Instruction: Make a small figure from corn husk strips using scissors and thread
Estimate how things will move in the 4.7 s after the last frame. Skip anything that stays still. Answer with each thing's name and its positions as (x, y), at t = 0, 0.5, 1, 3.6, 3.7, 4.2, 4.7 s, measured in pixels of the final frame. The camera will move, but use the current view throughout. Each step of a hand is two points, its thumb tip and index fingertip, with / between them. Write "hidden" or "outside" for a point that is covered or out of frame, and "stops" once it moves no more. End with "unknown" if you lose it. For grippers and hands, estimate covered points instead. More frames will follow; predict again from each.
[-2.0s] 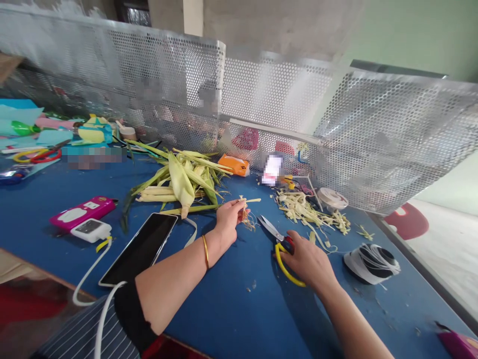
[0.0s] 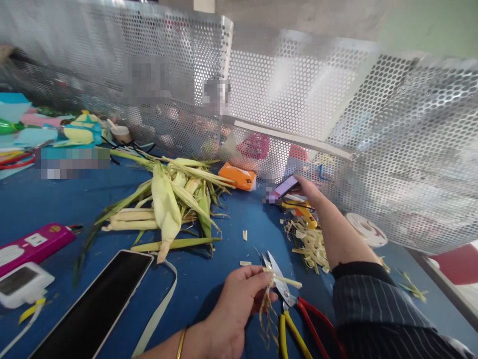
scissors with red and yellow handles: (290, 306) (290, 306) (290, 306) (290, 306) (290, 306) (291, 298) (308, 301)
small corn husk figure tied with thread: (270, 280) (277, 290) (279, 291) hidden (268, 279) (270, 271) (256, 251)
smartphone with lit screen: (283, 188) (277, 185) (267, 174) stops
right hand: (293, 178)/(287, 182) (289, 170)/(285, 175) (283, 165)/(282, 166) (164, 196)/(170, 183) (244, 224)/(243, 213) (310, 345)/(301, 300) (302, 336)/(296, 289)

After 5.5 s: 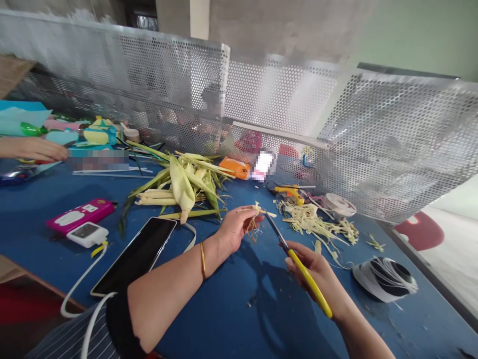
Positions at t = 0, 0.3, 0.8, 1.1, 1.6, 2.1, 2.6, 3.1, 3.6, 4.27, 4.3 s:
scissors with red and yellow handles: (291, 254) (290, 254) (290, 253) (290, 254) (297, 247) (291, 247) (289, 251) (290, 252) (292, 254) (283, 258) (283, 258)
small corn husk figure tied with thread: (257, 212) (258, 212) (258, 211) (258, 211) (259, 211) (261, 213) (261, 215) (263, 218) (265, 219) (267, 214) (267, 214)
left hand: (259, 211)/(256, 208) (259, 211)/(260, 210) (258, 211)/(259, 210) (258, 211)/(260, 210) (258, 211)/(259, 209) (264, 215)/(262, 214) (264, 221)/(268, 219) (265, 224)/(270, 223) (263, 225)/(268, 223) (264, 218)/(263, 213) (265, 219)/(265, 214)
right hand: (279, 261)/(277, 246) (279, 262)/(276, 244) (278, 261)/(275, 245) (279, 260)/(274, 246) (286, 252)/(284, 239) (288, 258)/(289, 237) (288, 262)/(288, 240) (287, 263)/(288, 242) (289, 262)/(289, 245) (290, 261)/(288, 254) (290, 259)/(288, 252)

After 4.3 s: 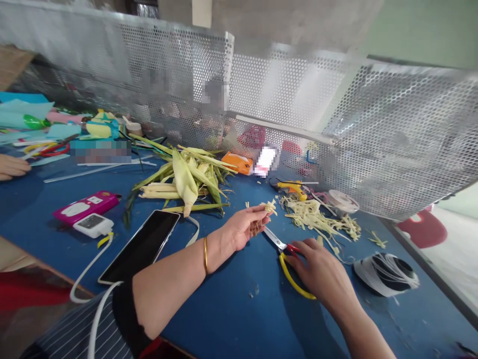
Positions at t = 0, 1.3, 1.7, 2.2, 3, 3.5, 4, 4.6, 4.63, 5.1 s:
small corn husk figure tied with thread: (270, 208) (285, 232) (281, 233) (282, 232) (290, 234) (293, 232) (290, 231) (286, 231) (286, 231) (291, 238)
left hand: (268, 213)/(267, 208) (294, 235)/(289, 235) (291, 232)/(285, 234) (297, 236)/(288, 240) (287, 230)/(287, 235) (284, 219)/(285, 230) (283, 226)/(284, 234) (296, 237)/(287, 233) (295, 236)/(287, 232) (298, 247)/(296, 240)
right hand: (291, 252)/(289, 246) (275, 244)/(275, 258) (277, 246)/(274, 259) (278, 246)/(277, 264) (286, 242)/(283, 257) (288, 241)/(283, 256) (286, 242)/(281, 258) (281, 247)/(281, 264) (282, 247)/(281, 261) (298, 239)/(294, 241)

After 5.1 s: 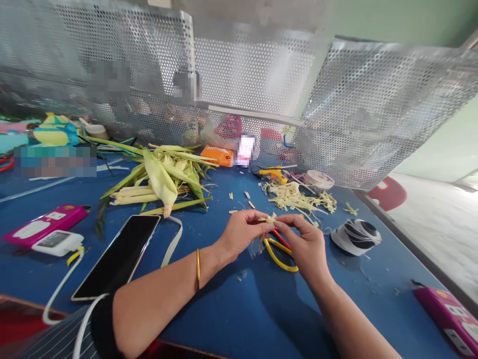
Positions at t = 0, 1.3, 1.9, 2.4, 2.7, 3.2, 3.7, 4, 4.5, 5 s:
scissors with red and yellow handles: (273, 240) (273, 240) (273, 240) (273, 240) (273, 240) (273, 240) (273, 240) (273, 240) (273, 240) (260, 236)
small corn husk figure tied with thread: (270, 221) (265, 220) (304, 195) hidden hidden hidden hidden hidden hidden hidden
left hand: (277, 228)/(275, 223) (268, 219)/(265, 219) (255, 212)/(253, 212) (251, 209)/(254, 212) (246, 202)/(252, 209) (217, 184)/(223, 188) (221, 188)/(227, 190) (222, 190)/(228, 192) stops
right hand: (277, 221)/(275, 223) (260, 230)/(261, 244) (302, 185)/(298, 193) (248, 201)/(242, 195) (243, 201)/(235, 197) (240, 210)/(242, 207) (250, 205)/(252, 206) (260, 194)/(262, 194) (270, 200)/(272, 197) (289, 251)/(274, 228)

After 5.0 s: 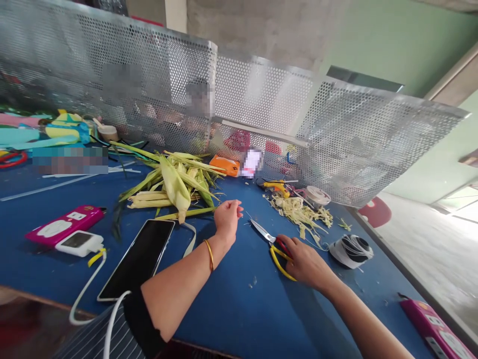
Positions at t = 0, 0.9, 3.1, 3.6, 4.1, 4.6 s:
scissors with red and yellow handles: (274, 244) (284, 239) (277, 232) stops
yellow glue gun: (276, 187) (276, 187) hidden (278, 180) stops
left hand: (238, 201)/(241, 203) (239, 201)/(242, 204) (250, 215)/(254, 219) stops
right hand: (294, 260)/(279, 238) (287, 243)/(281, 235) unknown

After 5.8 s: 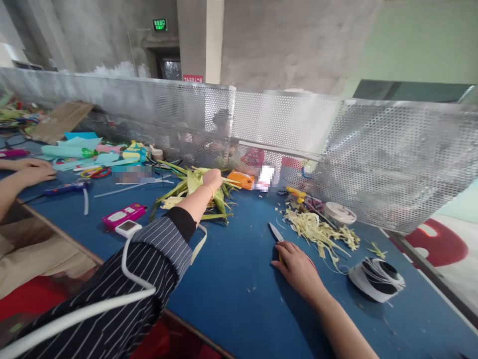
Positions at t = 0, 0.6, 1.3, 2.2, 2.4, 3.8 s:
long pale green corn husk piece: hidden hidden (263, 217) (262, 224) (263, 228) (265, 232)
left hand: (221, 178)/(221, 179) (224, 176)/(221, 173) (269, 213)/(266, 219) (267, 227)/(264, 230) (266, 230)/(265, 232) (268, 233)/(269, 235)
right hand: (273, 259)/(272, 249) (272, 258)/(271, 247) (282, 240)/(279, 239) (285, 231)/(288, 229) (307, 231)/(321, 219) (313, 216)/(317, 213)

